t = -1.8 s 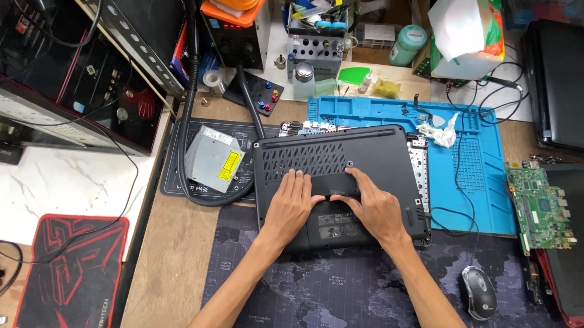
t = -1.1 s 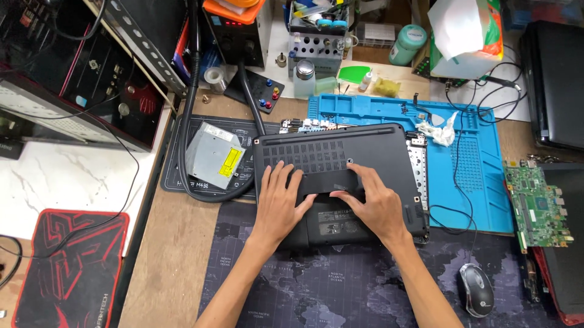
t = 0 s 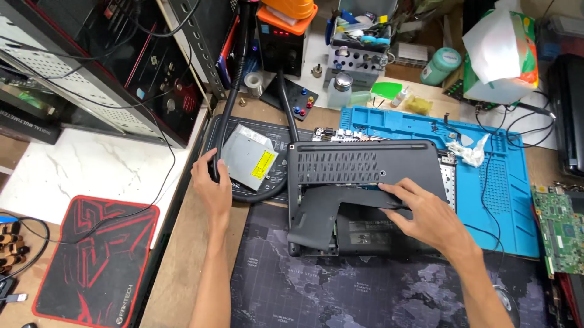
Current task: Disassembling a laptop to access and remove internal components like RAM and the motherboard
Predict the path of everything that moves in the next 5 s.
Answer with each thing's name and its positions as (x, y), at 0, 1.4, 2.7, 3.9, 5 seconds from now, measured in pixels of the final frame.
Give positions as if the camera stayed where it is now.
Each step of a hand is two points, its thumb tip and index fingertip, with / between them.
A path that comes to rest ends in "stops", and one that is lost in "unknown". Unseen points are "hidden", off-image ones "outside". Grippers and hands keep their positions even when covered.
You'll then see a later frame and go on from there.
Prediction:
black laptop base chassis: (367, 196) (367, 196) (364, 195) (378, 189) (384, 193)
black L-shaped access cover: (330, 204) (261, 121) (246, 135) (251, 133) (251, 133)
thin black screwdriver: hidden hidden (443, 185) (478, 221) (501, 205)
left hand: (217, 161)/(214, 150) (209, 163)/(211, 154) (230, 166)/(235, 160) (312, 187)/(303, 171) (323, 182)/(317, 160)
right hand: (385, 211)/(378, 189) (282, 142)/(297, 128) (435, 195)/(433, 206) (450, 217)/(463, 230) (497, 207)/(471, 221)

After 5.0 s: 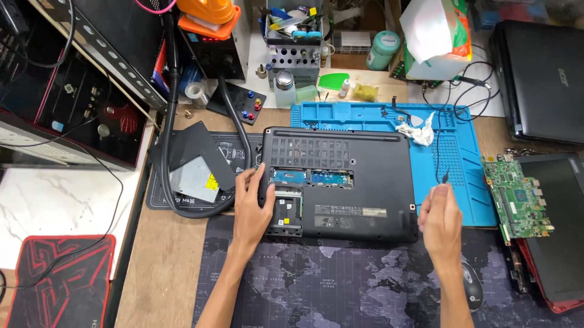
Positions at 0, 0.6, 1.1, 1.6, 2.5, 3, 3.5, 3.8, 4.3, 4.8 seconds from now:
thin black screwdriver: (443, 182) (347, 156) (300, 92) (286, 48) (276, 65) (276, 65) hidden hidden hidden hidden
left hand: (273, 185)/(264, 164) (272, 163)/(274, 145) (270, 161)/(275, 146) (269, 160)/(276, 148) (270, 160)/(276, 147) (270, 161)/(276, 147) (269, 160)/(277, 149) (269, 161)/(277, 149) (269, 161)/(276, 146) (267, 165)/(271, 148)
right hand: (440, 185)/(421, 202) (352, 160)/(356, 150) (307, 82)/(313, 71) (292, 48)/(290, 50) (294, 85)/(293, 80) (288, 69)/(289, 69) (282, 44)/(283, 44) (283, 56)/(283, 57) (302, 112)/(305, 90) (387, 186)/(408, 168)

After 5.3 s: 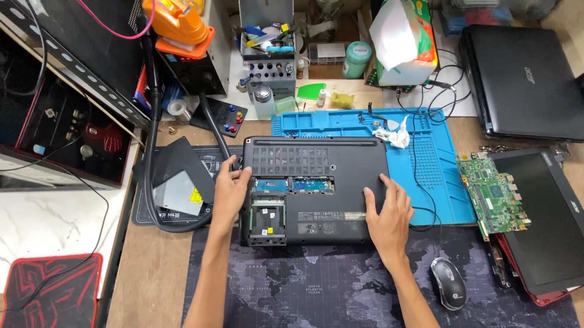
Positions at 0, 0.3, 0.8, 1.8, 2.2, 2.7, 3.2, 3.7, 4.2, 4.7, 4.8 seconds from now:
black laptop base chassis: (316, 190) (311, 198) (337, 182) (345, 192) (349, 192) (346, 191) (346, 188) (346, 190) (345, 189) (341, 180) (342, 178)
left hand: (247, 169)/(236, 158) (244, 166)/(242, 163) (243, 173)/(244, 157) (235, 193)/(240, 176) (314, 193)/(298, 170) (317, 188)/(304, 182) (316, 187)/(302, 182) (318, 200)/(308, 180) (316, 192)/(307, 185) (317, 176)/(305, 170) (316, 173)/(305, 168)
right hand: (367, 191)/(381, 176) (377, 189)/(389, 175) (432, 190)/(432, 176) (437, 201)/(446, 196) (438, 202)/(445, 206) (353, 212)/(386, 182) (327, 197)/(339, 178) (323, 203)/(323, 180) (326, 200)/(324, 178) (452, 151)/(421, 170) (455, 146)/(421, 167)

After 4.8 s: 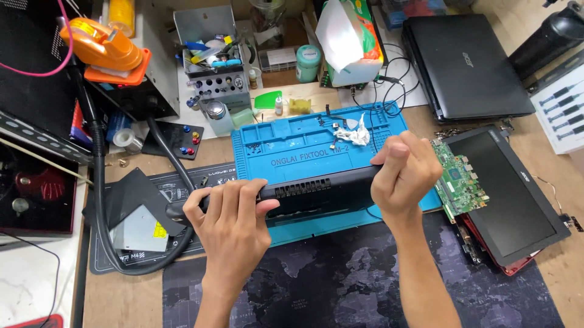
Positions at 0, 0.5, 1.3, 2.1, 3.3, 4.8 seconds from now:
black laptop base chassis: (301, 195) (304, 195) (300, 200) (308, 202) (294, 208) (286, 194)
left hand: (275, 193)/(263, 188) (264, 194)/(263, 190) (271, 205)/(264, 193) (236, 227)/(211, 234) (203, 252)/(212, 239) (183, 222)/(167, 202)
right hand: (404, 148)/(378, 169) (351, 151)/(350, 168) (444, 150)/(395, 156) (435, 186)/(397, 177) (389, 187)/(384, 198) (387, 193)/(391, 166)

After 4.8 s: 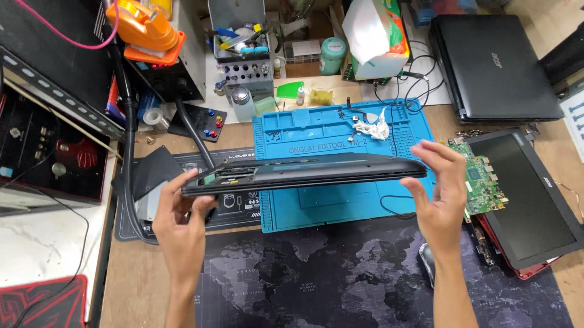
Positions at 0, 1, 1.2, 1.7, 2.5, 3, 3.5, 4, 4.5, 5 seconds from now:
black laptop base chassis: (306, 173) (305, 177) (305, 177) (309, 175) (307, 175) (303, 205) (308, 203) (306, 194) stops
left hand: (208, 193)/(195, 173) (367, 188)/(358, 169) (368, 188)/(358, 168) (276, 197)/(253, 174) (199, 190)/(199, 176) (203, 241)/(207, 224) (208, 245)/(217, 231) (212, 249)/(222, 229) (217, 251)/(225, 231) (220, 253)/(229, 229)
right hand: (405, 178)/(410, 154) (406, 187)/(403, 169) (406, 186)/(403, 169) (412, 188)/(409, 172) (439, 179)/(397, 158) (388, 183)/(374, 187) (382, 180)/(371, 173) (380, 175)/(374, 166) (378, 176)/(372, 169) (373, 177)/(371, 167)

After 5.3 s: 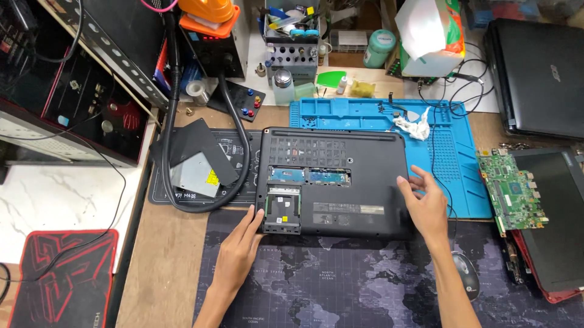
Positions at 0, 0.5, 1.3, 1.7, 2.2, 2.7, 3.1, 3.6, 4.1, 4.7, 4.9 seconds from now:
black L-shaped access cover: (199, 142) (199, 142) (200, 142) (195, 133) (206, 141) (218, 129) (268, 140) (354, 173) (393, 185) (400, 180) (396, 180)
left hand: (260, 235)/(260, 212) (265, 227)/(259, 207) (227, 168)/(205, 146) (224, 166)/(210, 148) (233, 168)/(225, 150) (224, 157)/(225, 148) (272, 170)/(274, 168) (344, 214)/(344, 206) (274, 208)/(267, 188) (267, 204)/(271, 189) (267, 201)/(269, 186)
right hand: (401, 181)/(411, 168) (372, 193)/(389, 173) (370, 192)/(382, 175) (370, 192)/(381, 176) (369, 192)/(381, 176) (369, 191)/(380, 175) (367, 193)/(379, 177) (368, 201)/(365, 205) (421, 196)/(412, 185) (423, 198)/(424, 195) (422, 198)/(424, 196)

